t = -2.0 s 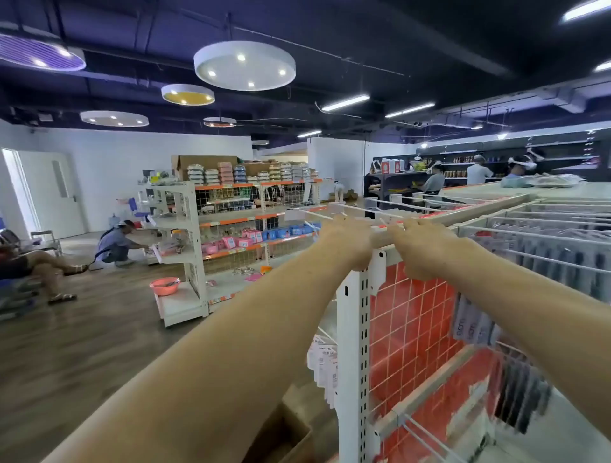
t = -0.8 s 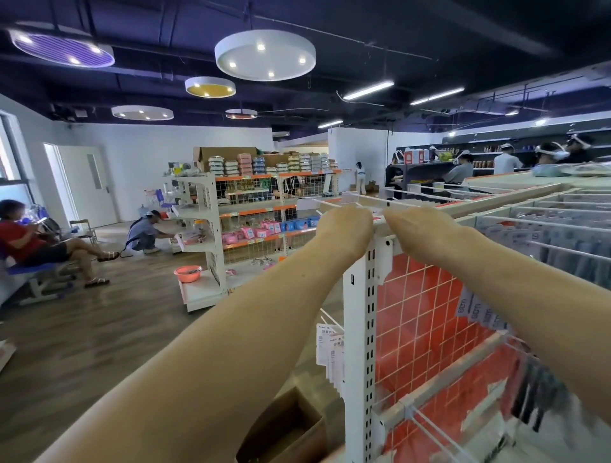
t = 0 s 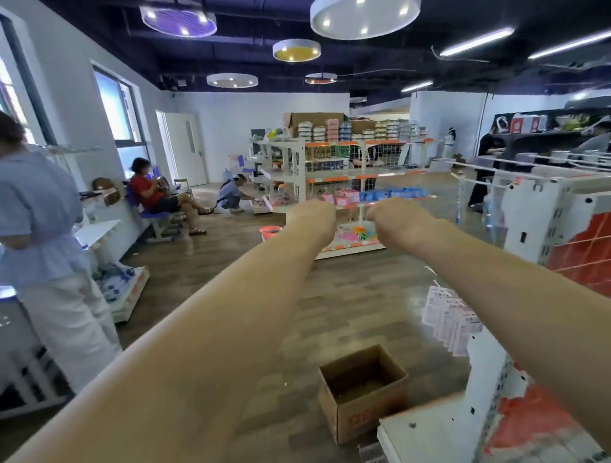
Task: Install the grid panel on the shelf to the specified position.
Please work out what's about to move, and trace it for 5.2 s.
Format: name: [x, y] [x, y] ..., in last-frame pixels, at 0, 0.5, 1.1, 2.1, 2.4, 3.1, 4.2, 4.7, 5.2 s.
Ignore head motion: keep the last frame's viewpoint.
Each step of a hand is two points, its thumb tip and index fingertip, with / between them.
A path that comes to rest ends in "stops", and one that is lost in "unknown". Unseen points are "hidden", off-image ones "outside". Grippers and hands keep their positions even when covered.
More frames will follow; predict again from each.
left hand: [312, 223]/[319, 222] [220, 263]/[225, 251] [235, 251]/[237, 250] [236, 210]/[237, 209] [232, 205]/[234, 204] [249, 183]/[251, 182] [249, 165]/[251, 166] [257, 162]/[259, 162] [262, 161]/[264, 161]
right hand: [391, 217]/[377, 223] [281, 248]/[271, 246] [275, 244]/[274, 244] [262, 209]/[261, 210] [260, 205]/[259, 206] [269, 181]/[268, 183] [263, 166]/[263, 166] [271, 162]/[270, 163] [275, 161]/[274, 162]

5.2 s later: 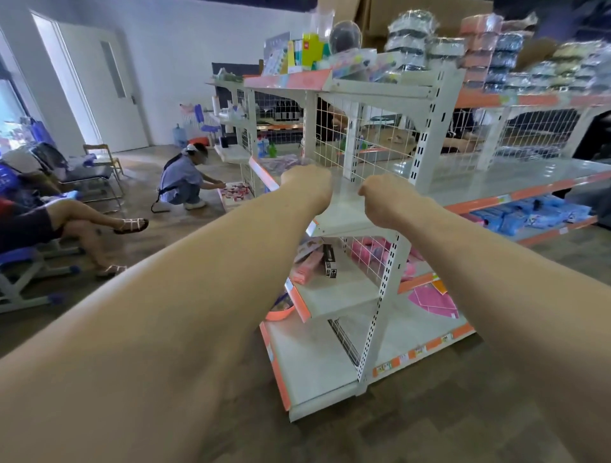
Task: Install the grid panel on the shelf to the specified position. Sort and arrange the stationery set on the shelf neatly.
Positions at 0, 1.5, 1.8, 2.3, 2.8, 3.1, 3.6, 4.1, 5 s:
left hand: [305, 191]/[310, 187] [292, 150]/[301, 147] [307, 150]/[312, 150] [322, 151]/[328, 153] [324, 168]/[329, 174] [320, 172]/[317, 177] [314, 176]/[319, 177] [317, 174]/[319, 172] [312, 172]/[319, 171]
right hand: [380, 193]/[364, 193] [328, 158]/[326, 156] [337, 156]/[336, 154] [346, 161]/[348, 161] [341, 169]/[343, 170] [340, 170]/[343, 172] [331, 172]/[332, 169] [315, 178]/[319, 175] [330, 177]/[331, 177]

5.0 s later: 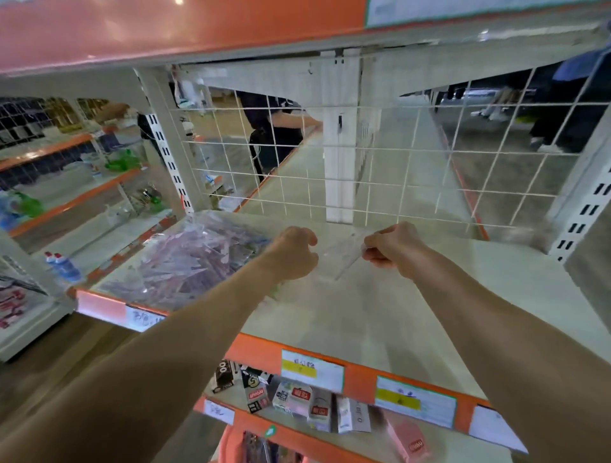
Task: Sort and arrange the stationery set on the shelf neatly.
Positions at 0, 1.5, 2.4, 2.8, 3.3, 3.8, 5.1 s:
clear set squares with bluish print: hidden [188, 245] [216, 232] [222, 216] [243, 205] [314, 215] [337, 251]
left hand: [312, 253]/[312, 240] [170, 249]/[176, 237] [182, 236]/[186, 226] [180, 225]/[185, 227] [231, 225]/[229, 214] [296, 209]/[301, 204] [117, 305]/[146, 266]
right hand: [366, 247]/[367, 246] [209, 248]/[212, 261] [245, 218]/[241, 222] [253, 209]/[252, 203] [267, 192]/[268, 202] [340, 220]/[338, 220] [167, 280]/[167, 273]

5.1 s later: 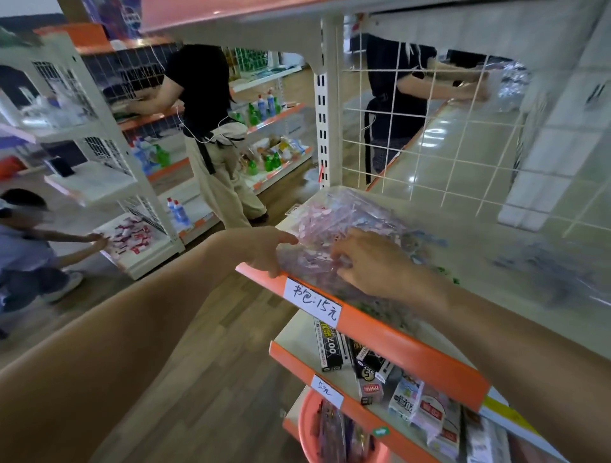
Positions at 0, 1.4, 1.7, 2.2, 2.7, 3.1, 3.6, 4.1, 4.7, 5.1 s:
clear wrapped set square: [315, 256] [359, 220] [365, 221] [558, 265] hidden hidden hidden hidden hidden hidden
pink patterned set squares: hidden hidden [366, 253] [366, 253] [366, 253] [366, 253] [351, 244] [357, 228] [363, 216] [383, 211]
left hand: [274, 273]/[296, 237] [320, 204]/[329, 206] [345, 195]/[348, 192] [303, 207]/[309, 208] [334, 235]/[310, 205] [320, 237]/[315, 208] [328, 226]/[314, 204] [330, 193]/[317, 202] [343, 209]/[351, 201] [354, 217]/[366, 210]
right hand: [332, 260]/[327, 251] [401, 239]/[391, 239] [392, 218]/[394, 235] [570, 245]/[566, 258] [480, 227]/[480, 217] [498, 252]/[504, 251] [368, 256]/[377, 218] [378, 233]/[380, 235] [393, 212]/[388, 202] [417, 200]/[415, 188]

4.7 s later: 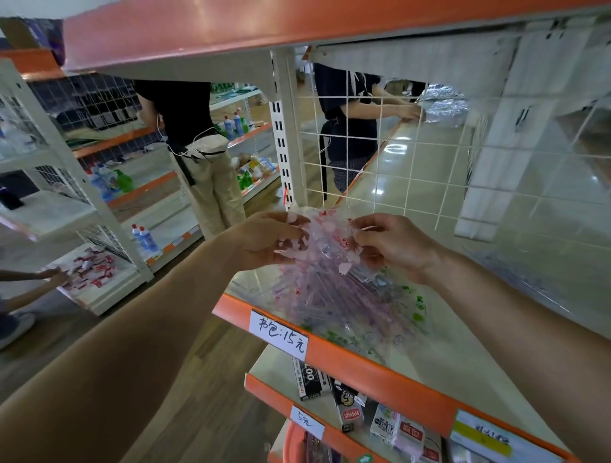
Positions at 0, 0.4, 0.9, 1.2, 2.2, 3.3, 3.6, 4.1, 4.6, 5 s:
clear set squares with bluish print: [501, 274] [501, 274] hidden hidden [510, 278] [458, 258] stops
pink patterned set squares: [323, 243] [342, 237] [369, 244] [433, 250] [594, 294] [561, 302] stops
clear ruler with blue-white pattern: hidden hidden hidden hidden hidden hidden [362, 269] [353, 270] [395, 258] [354, 249]
left hand: [304, 236]/[312, 227] [315, 243]/[327, 235] [348, 239]/[360, 232] [425, 245]/[441, 242] [509, 286]/[510, 273] [357, 303]/[347, 262] [313, 258]/[316, 242] [289, 259]/[270, 248] [309, 244]/[307, 254] [325, 220]/[343, 243]
right hand: [354, 236]/[348, 226] [375, 223]/[373, 211] [426, 213]/[421, 215] [444, 244]/[435, 245] [594, 279]/outside [381, 328]/[385, 294] [384, 276]/[384, 273] [364, 295]/[384, 296] [453, 215]/[439, 227] [370, 247]/[360, 240]

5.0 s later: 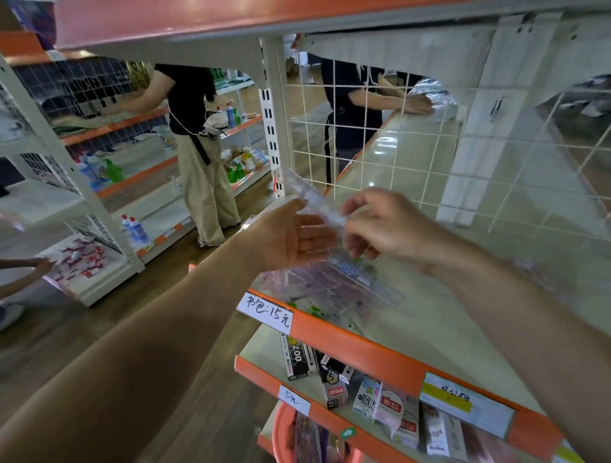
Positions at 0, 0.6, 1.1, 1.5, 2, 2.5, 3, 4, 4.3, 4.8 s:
clear ruler with blue-white pattern: [336, 229] [269, 247] [275, 251] [310, 251] [258, 273] [262, 275] [285, 255] hidden hidden hidden
pink ruler in clear sleeve: hidden [312, 231] [335, 242] [329, 221] [251, 252] [258, 246] [275, 227] [234, 215] [239, 216] [261, 216]
lilac ruler in clear sleeve: hidden hidden hidden hidden [314, 270] [324, 235] [318, 225] [248, 226] [265, 239] [277, 244]
pale ruler in clear sleeve: hidden hidden hidden hidden hidden hidden hidden [306, 211] [304, 207] [293, 180]
left hand: [310, 203]/[328, 224] [272, 236]/[277, 232] [282, 237]/[285, 235] [323, 202]/[327, 226] [266, 245]/[269, 250] [276, 245]/[280, 253] [304, 218]/[304, 222] [258, 213]/[264, 218] [262, 216]/[275, 216] [281, 207]/[280, 208]
right hand: [351, 226]/[341, 219] [323, 247]/[333, 240] [369, 281]/[370, 275] [347, 251]/[350, 261] [328, 296]/[346, 290] [342, 273]/[344, 265] [325, 237]/[332, 244] [320, 214]/[328, 216] [321, 217]/[328, 210] [304, 193]/[313, 204]

